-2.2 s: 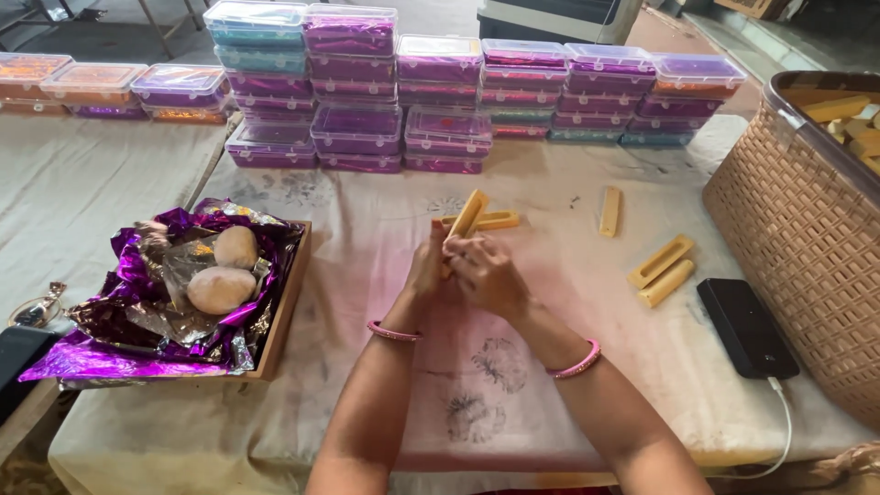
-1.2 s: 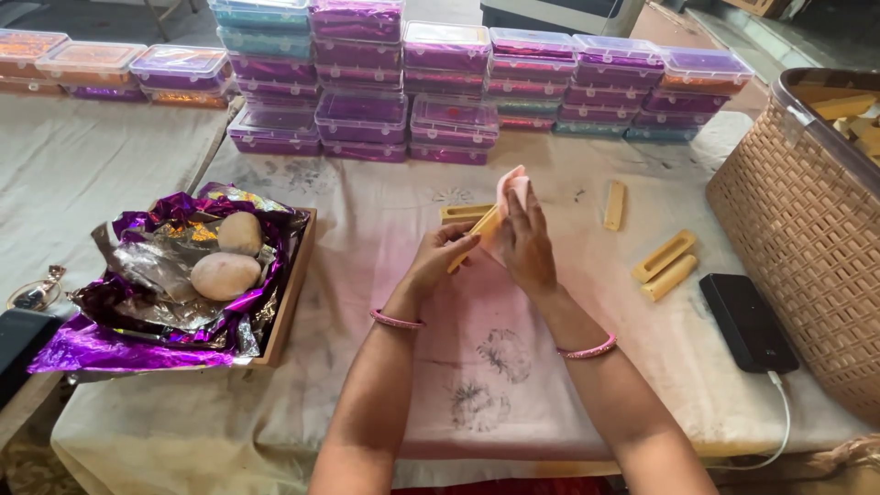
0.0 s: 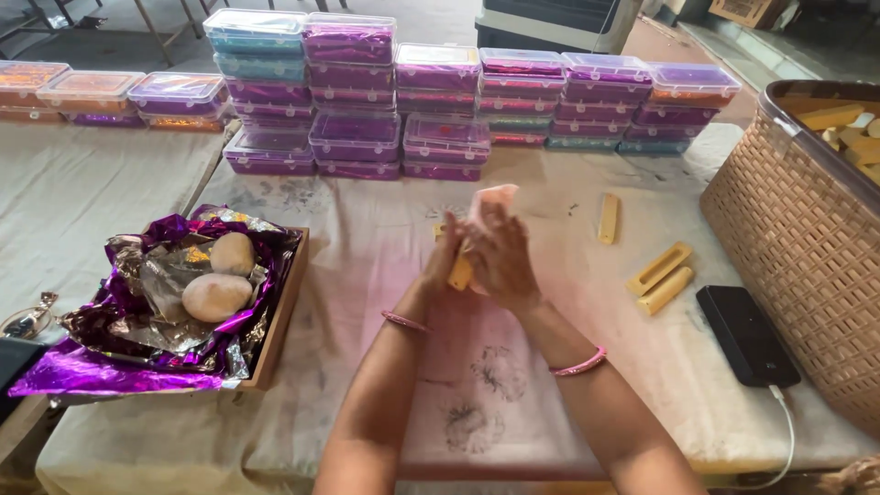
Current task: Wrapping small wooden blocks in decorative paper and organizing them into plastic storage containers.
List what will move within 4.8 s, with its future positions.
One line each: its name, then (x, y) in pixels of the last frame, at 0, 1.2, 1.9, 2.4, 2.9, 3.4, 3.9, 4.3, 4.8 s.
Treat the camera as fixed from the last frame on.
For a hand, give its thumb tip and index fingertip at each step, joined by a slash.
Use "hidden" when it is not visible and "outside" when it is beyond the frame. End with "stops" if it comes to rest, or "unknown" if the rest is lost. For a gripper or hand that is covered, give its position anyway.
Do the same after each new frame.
pink wiping cloth: (492, 203) (498, 226) (496, 209) (475, 230) (454, 230) (432, 229) (513, 236) (436, 239) (507, 268)
slotted yellow wooden block: (465, 261) (437, 216) (470, 254) (461, 246) (452, 240) (440, 217) (490, 268) (431, 224) (480, 260)
left hand: (446, 209)/(484, 221) (421, 210)/(397, 197) (475, 233)/(483, 215) (457, 220)/(471, 214) (451, 220)/(458, 209) (446, 218)/(452, 220) (504, 259)/(509, 253) (434, 225)/(442, 219) (488, 244)/(492, 228)
right hand: (468, 253)/(465, 225) (499, 252)/(490, 230) (495, 250)/(486, 237) (471, 263)/(466, 249) (458, 284)/(453, 272) (455, 278)/(447, 249) (524, 221)/(519, 215) (443, 287)/(440, 265) (517, 222)/(516, 225)

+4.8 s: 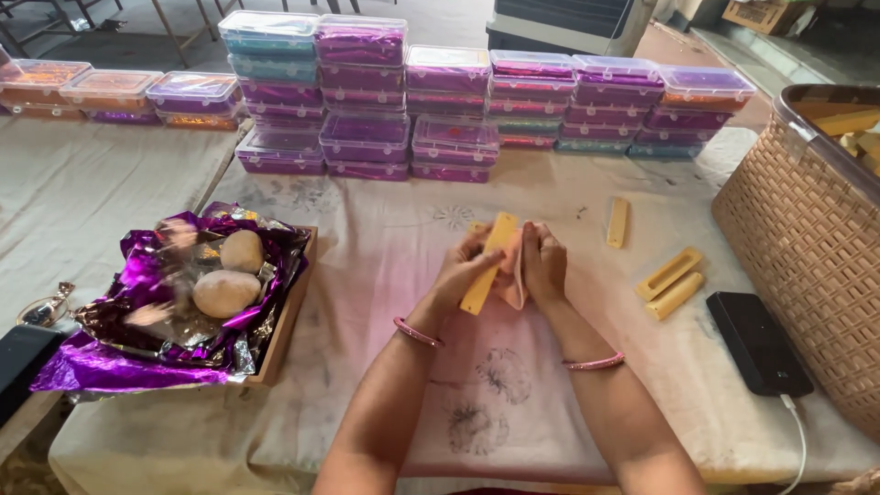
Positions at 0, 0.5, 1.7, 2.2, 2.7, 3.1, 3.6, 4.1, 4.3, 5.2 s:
pink wiping cloth: (514, 271) (513, 231) (503, 253) (485, 253) (474, 231) (527, 201) (494, 253) (521, 241) (492, 218) (462, 229)
slotted yellow wooden block: (488, 263) (486, 260) (453, 256) (427, 243) (427, 244) (504, 268) (464, 232) (469, 232) (465, 253) (525, 261)
slotted yellow wooden block: (481, 228) (481, 228) (481, 236) (460, 243) (444, 244) (445, 239) (447, 234) (449, 227) (461, 232) (512, 251)
left hand: (497, 247)/(501, 232) (478, 233)/(491, 225) (435, 223)/(459, 229) (401, 226)/(428, 222) (407, 224)/(417, 214) (498, 240)/(514, 229) (439, 223)/(433, 210) (454, 249)/(437, 230) (467, 261)/(457, 240) (465, 272)/(462, 252)
right hand: (525, 226)/(525, 228) (510, 243)/(509, 237) (477, 260)/(497, 244) (471, 264)/(478, 251) (469, 277)/(479, 246) (505, 246)/(529, 210) (493, 245)/(490, 238) (488, 261)/(512, 250) (477, 253)/(478, 242) (464, 265)/(469, 231)

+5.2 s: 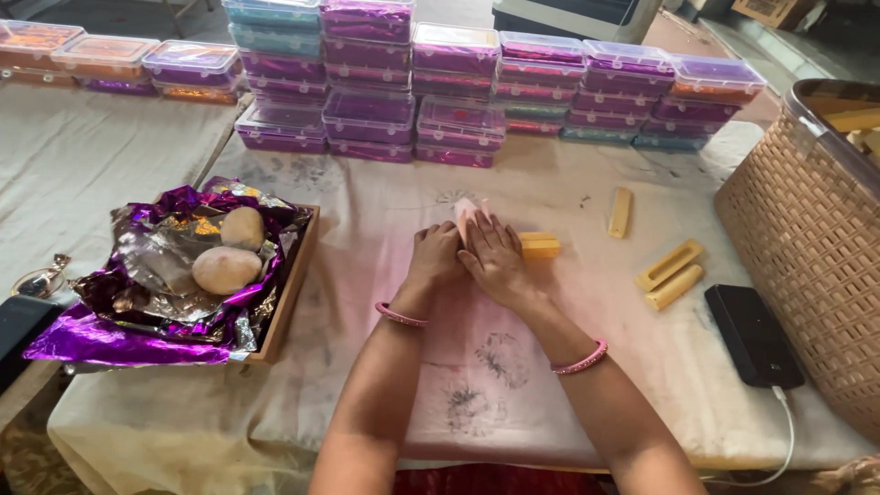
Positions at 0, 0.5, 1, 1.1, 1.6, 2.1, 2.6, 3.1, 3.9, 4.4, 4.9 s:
pink wiping cloth: (469, 214) (528, 217) (527, 215) (528, 212) (517, 214) (476, 219) (510, 211) (534, 215) (520, 218) (528, 215) (533, 212)
slotted yellow wooden block: (531, 249) (485, 246) (494, 249) (486, 247) (492, 247) (526, 243) (478, 246) (500, 247) (488, 248) (490, 247) (492, 239)
slotted yellow wooden block: (529, 239) (485, 237) (493, 238) (485, 239) (489, 237) (524, 233) (475, 239) (497, 237) (486, 239) stops
left hand: (470, 258)/(467, 238) (477, 257)/(468, 226) (477, 263)/(454, 194) (477, 263)/(456, 192) (479, 262)/(450, 191) (473, 258)/(450, 191) (475, 262)/(450, 193) (479, 264)/(453, 193) (479, 263)/(459, 196) (474, 242)/(477, 236) (481, 252)/(476, 228)
right hand: (469, 252)/(475, 217) (497, 238)/(517, 216) (511, 237)/(528, 213) (503, 241)/(523, 214) (508, 233)/(516, 215) (464, 266)/(467, 229) (488, 246)/(503, 216) (530, 230)/(532, 215) (514, 238)/(512, 227) (520, 241)/(520, 219) (517, 234)/(520, 212)

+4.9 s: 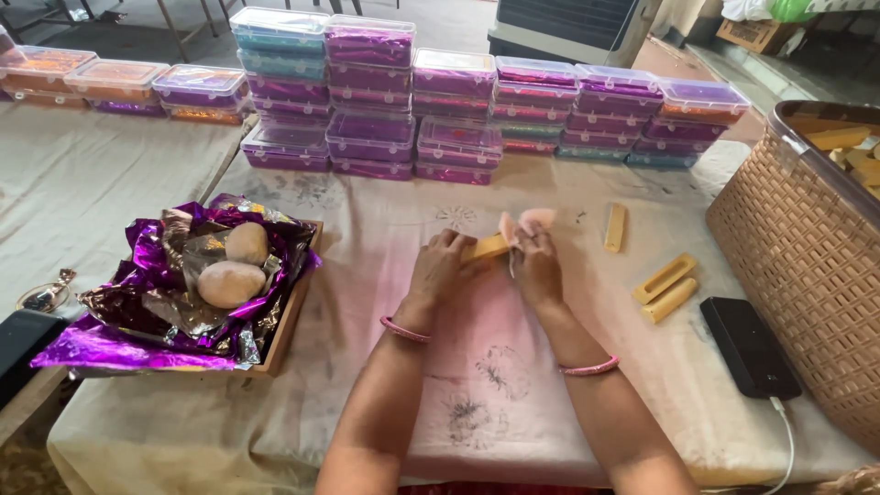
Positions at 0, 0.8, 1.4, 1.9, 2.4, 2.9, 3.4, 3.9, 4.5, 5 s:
pink wiping cloth: (527, 224) (517, 225) (501, 220) (518, 227) (523, 226) (504, 240) (465, 228) (502, 239) (506, 239) (496, 242)
slotted yellow wooden block: (487, 249) (483, 252) (474, 251) (479, 255) (481, 258) (473, 267) (504, 251) (471, 265) (477, 269) (489, 260)
slotted yellow wooden block: (484, 242) (484, 244) (483, 245) (482, 246) (482, 248) (529, 244) (587, 249) stops
left hand: (477, 262)/(472, 239) (475, 265)/(474, 241) (470, 255)/(469, 238) (473, 274)/(469, 235) (476, 272)/(463, 228) (461, 247)/(460, 241) (469, 274)/(470, 247) (476, 277)/(467, 228) (477, 282)/(471, 226) (478, 270)/(484, 216)
right hand: (512, 245)/(514, 224) (500, 251)/(513, 227) (486, 257)/(499, 227) (503, 254)/(509, 232) (501, 253)/(507, 233) (491, 270)/(475, 247) (484, 268)/(475, 253) (493, 270)/(489, 258) (505, 261)/(500, 243) (484, 275)/(473, 262)

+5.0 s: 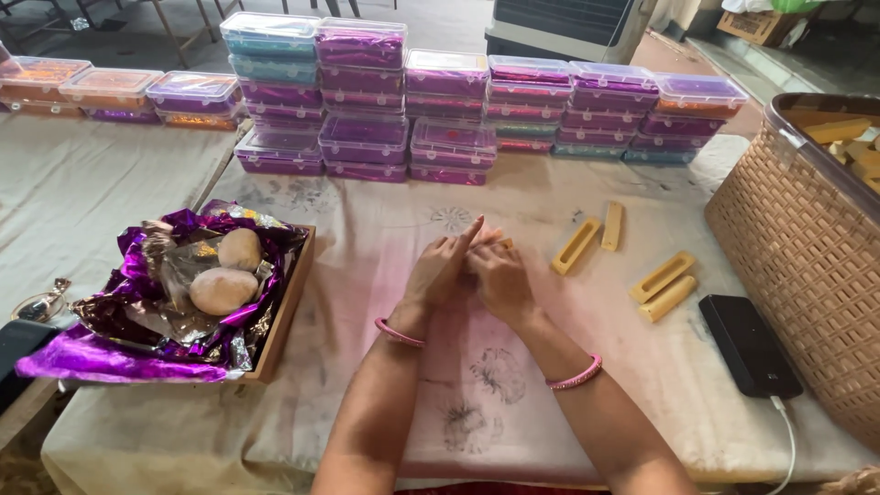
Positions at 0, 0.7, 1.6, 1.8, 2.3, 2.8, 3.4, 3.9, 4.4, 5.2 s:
pink wiping cloth: (488, 238) (466, 223) (515, 222) (494, 258) (515, 257) (464, 276) (504, 246) (503, 242) (473, 276) (474, 263)
slotted yellow wooden block: (481, 256) (467, 229) (488, 246) (479, 232) (497, 242) (453, 221) (486, 249) (486, 248) (472, 228) (474, 227)
left hand: (470, 266)/(474, 212) (435, 220)/(470, 227) (481, 245)/(485, 237) (473, 238)/(474, 221) (478, 241)/(482, 236) (439, 222)/(457, 237) (476, 240)/(484, 246) (473, 241)/(483, 248) (462, 232)/(473, 238) (461, 232)/(471, 238)
right hand: (477, 271)/(466, 259) (467, 270)/(458, 232) (509, 230)/(519, 215) (507, 237)/(500, 230) (519, 235)/(512, 229) (462, 270)/(454, 256) (501, 241)/(513, 232) (487, 253)/(493, 246) (465, 275)/(467, 263) (465, 274)/(467, 256)

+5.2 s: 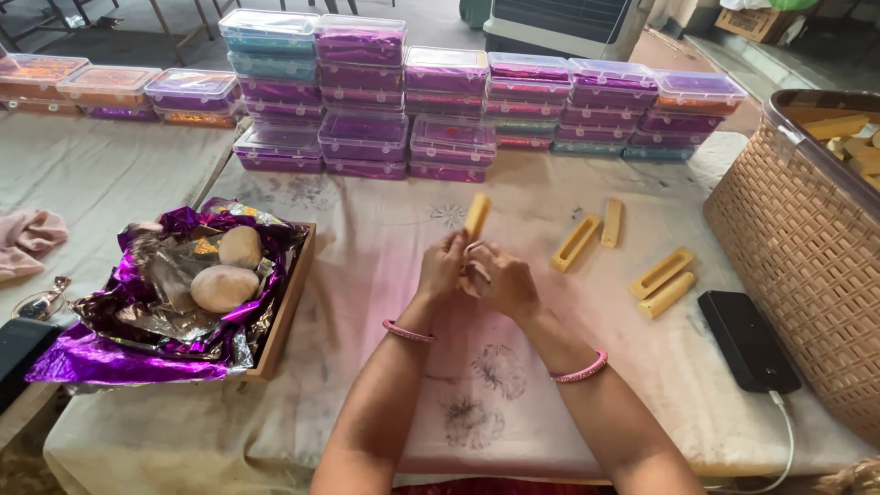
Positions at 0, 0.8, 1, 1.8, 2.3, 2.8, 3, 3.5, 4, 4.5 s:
pink wiping cloth: (474, 261) (454, 253) (484, 238) (502, 225) (518, 201) (506, 225) (574, 209) (500, 226) (504, 210) (482, 241)
slotted yellow wooden block: (474, 226) (448, 221) (481, 235) (475, 247) (474, 266) (483, 253) (465, 223) (470, 236) (472, 272) (467, 244)
slotted yellow wooden block: (576, 242) (576, 242) (576, 242) (576, 242) (576, 242) (576, 242) (570, 239) (477, 211) (480, 265) (479, 228)
left hand: (462, 231)/(471, 237) (434, 224)/(452, 230) (465, 233)/(480, 237) (468, 237)/(477, 240) (474, 246)/(485, 242) (482, 250)/(485, 238) (468, 240)/(459, 227) (483, 244)/(478, 234) (471, 231)/(490, 220) (460, 230)/(479, 227)
right hand: (466, 272)/(468, 255) (461, 275)/(449, 260) (487, 251)/(478, 242) (500, 238)/(501, 221) (479, 254)/(484, 223) (506, 235)/(518, 209) (552, 229)/(568, 206) (499, 247)/(503, 230) (486, 258)/(488, 240) (475, 278)/(474, 271)

